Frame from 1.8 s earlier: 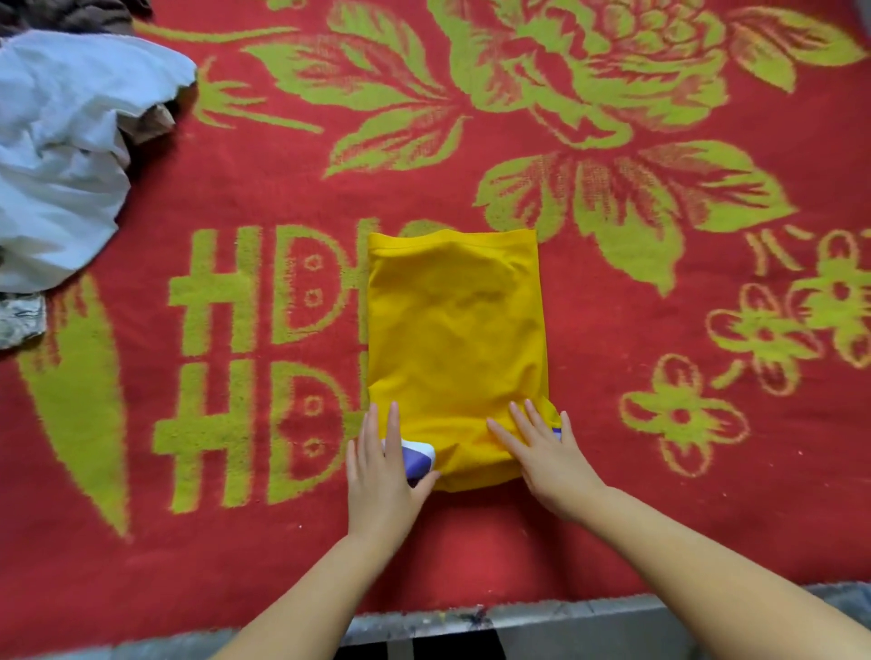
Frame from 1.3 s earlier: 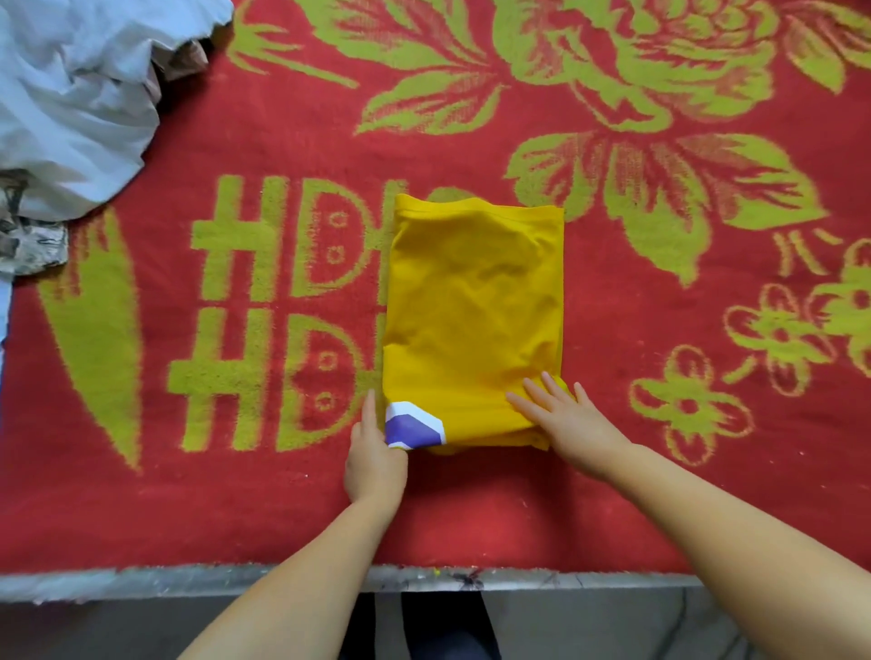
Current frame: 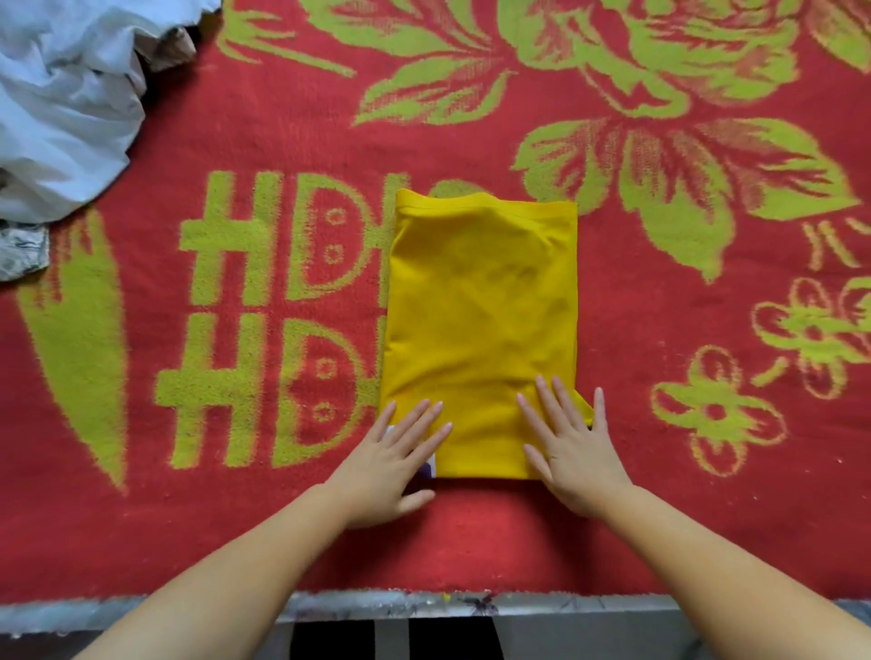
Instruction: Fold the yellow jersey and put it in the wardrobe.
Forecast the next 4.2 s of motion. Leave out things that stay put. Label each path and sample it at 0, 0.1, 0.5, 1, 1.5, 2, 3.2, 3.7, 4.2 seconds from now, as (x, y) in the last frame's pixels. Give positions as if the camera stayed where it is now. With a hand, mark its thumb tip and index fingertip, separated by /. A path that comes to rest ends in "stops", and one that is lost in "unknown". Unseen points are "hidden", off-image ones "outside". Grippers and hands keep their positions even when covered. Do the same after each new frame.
yellow jersey: (480, 336) (481, 333) (482, 335) (491, 377) (483, 347) (485, 344) (214, 574) outside hidden
left hand: (431, 480)/(443, 417) (387, 482)/(429, 435) (384, 465)/(424, 419) (399, 339)/(405, 348) (465, 338)/(450, 297) (457, 413)/(448, 340) (160, 621)/(190, 506) outside unknown
right hand: (523, 438)/(523, 390) (536, 495)/(512, 426) (585, 478)/(531, 409) (576, 362)/(556, 331) (498, 333)/(503, 300) (510, 387)/(519, 326) (351, 469)/(240, 452) outside outside

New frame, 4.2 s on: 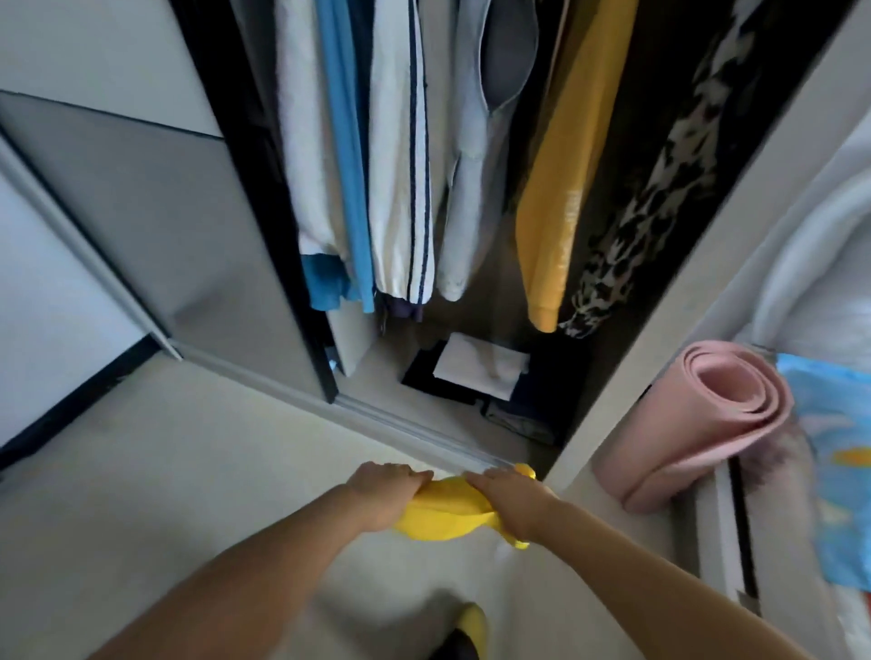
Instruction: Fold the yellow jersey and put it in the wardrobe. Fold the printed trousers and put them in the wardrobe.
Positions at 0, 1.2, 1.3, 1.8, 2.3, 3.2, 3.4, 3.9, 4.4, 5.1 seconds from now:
yellow jersey: (449, 508) (483, 367) (482, 365) (482, 348) (482, 348) (482, 348) (482, 348) hidden hidden hidden
left hand: (401, 496)/(431, 466) (456, 390)/(455, 362) (455, 386)/(455, 358) (459, 389)/(465, 370) (449, 346)/(454, 331) (630, 461)/(647, 462) (752, 575)/(760, 578) outside outside outside
right hand: (510, 515)/(467, 466) (489, 397)/(498, 377) (494, 397)/(501, 377) (489, 396)/(487, 374) (476, 360)/(476, 347) (692, 553)/(690, 567) outside outside outside outside

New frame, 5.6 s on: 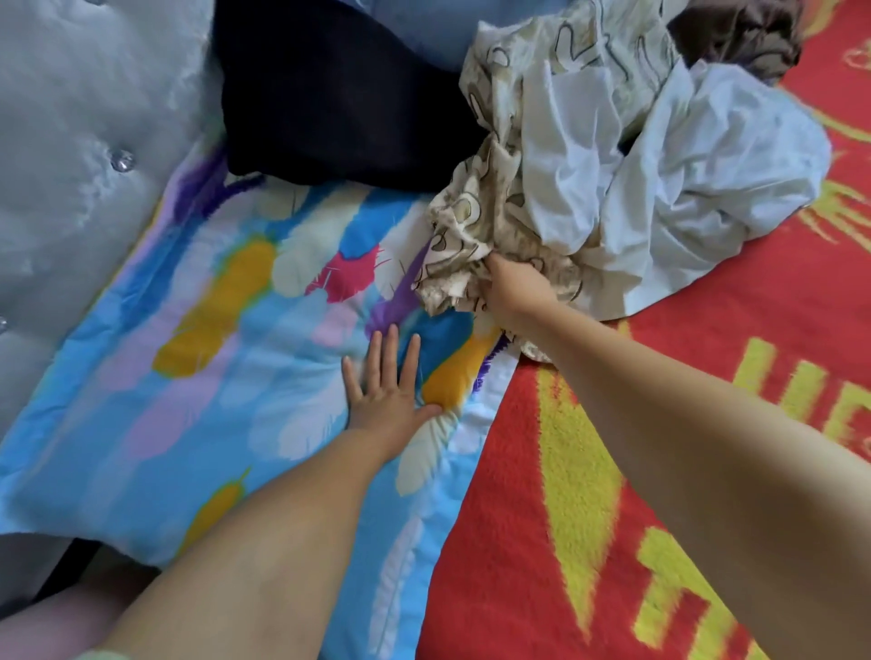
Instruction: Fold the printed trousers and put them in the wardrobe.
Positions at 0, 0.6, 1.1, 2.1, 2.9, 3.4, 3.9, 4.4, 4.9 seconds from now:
beige letter-print garment (trousers): (490, 218) (538, 477) outside hidden hidden hidden hidden hidden hidden
white T-shirt with dark print: (680, 184) (710, 331) outside hidden hidden hidden hidden hidden hidden
left hand: (440, 398)/(405, 334) (513, 402)/(474, 389) unknown
right hand: (499, 281)/(487, 260) (571, 609)/(583, 615) outside unknown

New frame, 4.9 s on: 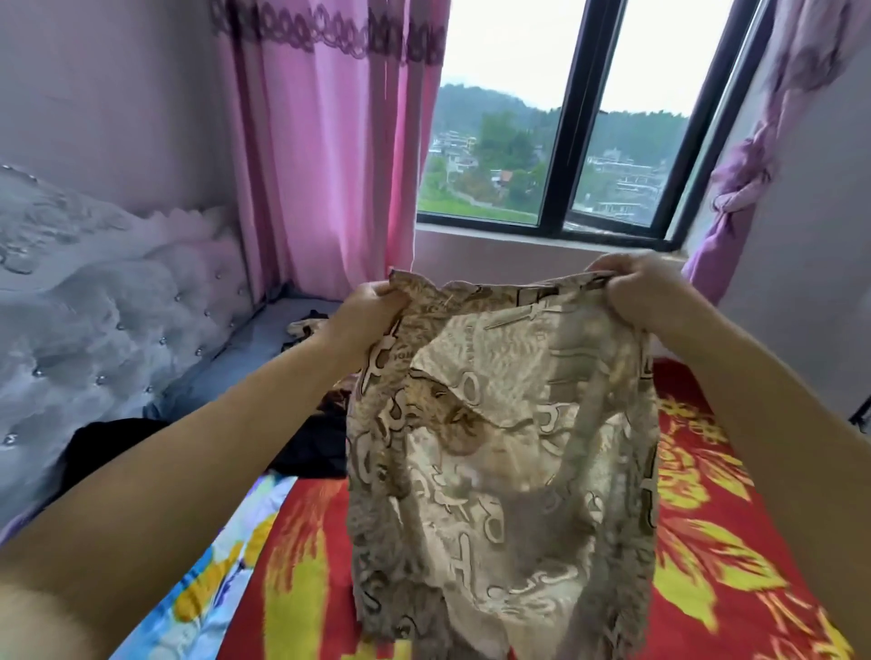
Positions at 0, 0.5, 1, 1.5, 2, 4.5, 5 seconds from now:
beige letter-print garment (trousers): (504, 463) (482, 495) (501, 517) (508, 497) (467, 483) hidden (408, 422)
left hand: (414, 294)/(426, 303) (514, 410)/(512, 391) (396, 398)/(388, 412) (392, 325)/(402, 336) (398, 372)/(406, 361) unknown
right hand: (602, 291)/(572, 280) (558, 243)/(536, 221) (580, 380)/(567, 360) (625, 366)/(628, 385) (569, 391)/(566, 390) unknown

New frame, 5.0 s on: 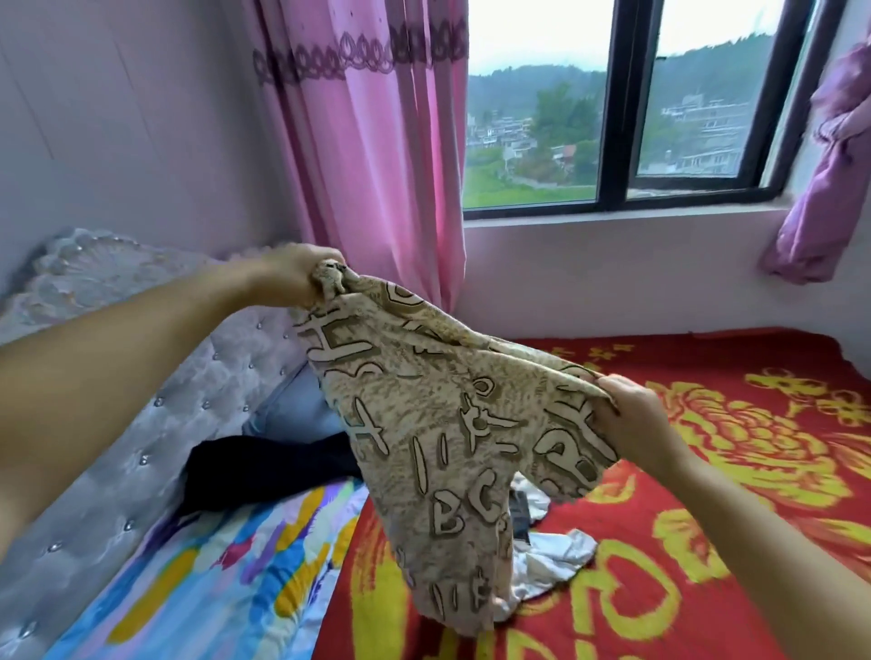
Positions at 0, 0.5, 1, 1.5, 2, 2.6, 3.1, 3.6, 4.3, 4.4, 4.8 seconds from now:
beige letter-print garment (trousers): (449, 429) (571, 426) (686, 360) outside outside (647, 636) (636, 619) (633, 622) (636, 611) (635, 609) (632, 603)
right hand: (592, 392)/(591, 403) (804, 360)/(790, 366) outside outside outside outside outside outside (677, 632)/(660, 608) (679, 610)/(667, 581) (644, 650)/(647, 621)

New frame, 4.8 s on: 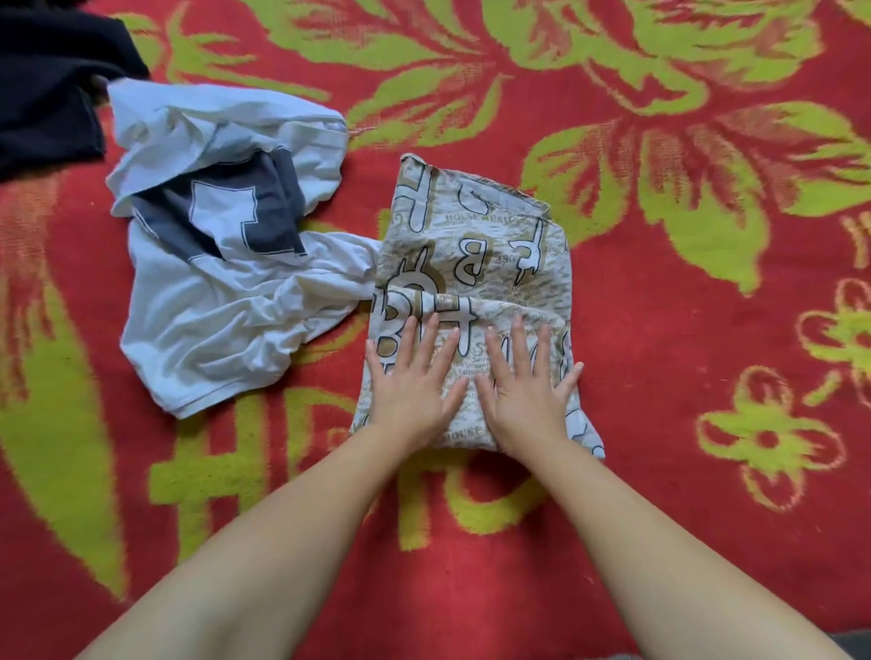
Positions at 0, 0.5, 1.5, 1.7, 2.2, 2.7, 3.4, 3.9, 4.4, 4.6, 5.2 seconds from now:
beige letter-print garment (trousers): (470, 310) (472, 310) (501, 390) (501, 385) (484, 385) outside hidden outside outside outside outside
left hand: (466, 378)/(454, 326) (397, 407)/(449, 356) (448, 494)/(467, 387) (449, 442)/(474, 374) (401, 414)/(450, 343) outside unknown
right hand: (480, 375)/(489, 325) (520, 424)/(477, 356) (480, 492)/(486, 397) (489, 472)/(485, 379) (554, 424)/(485, 353) outside unknown

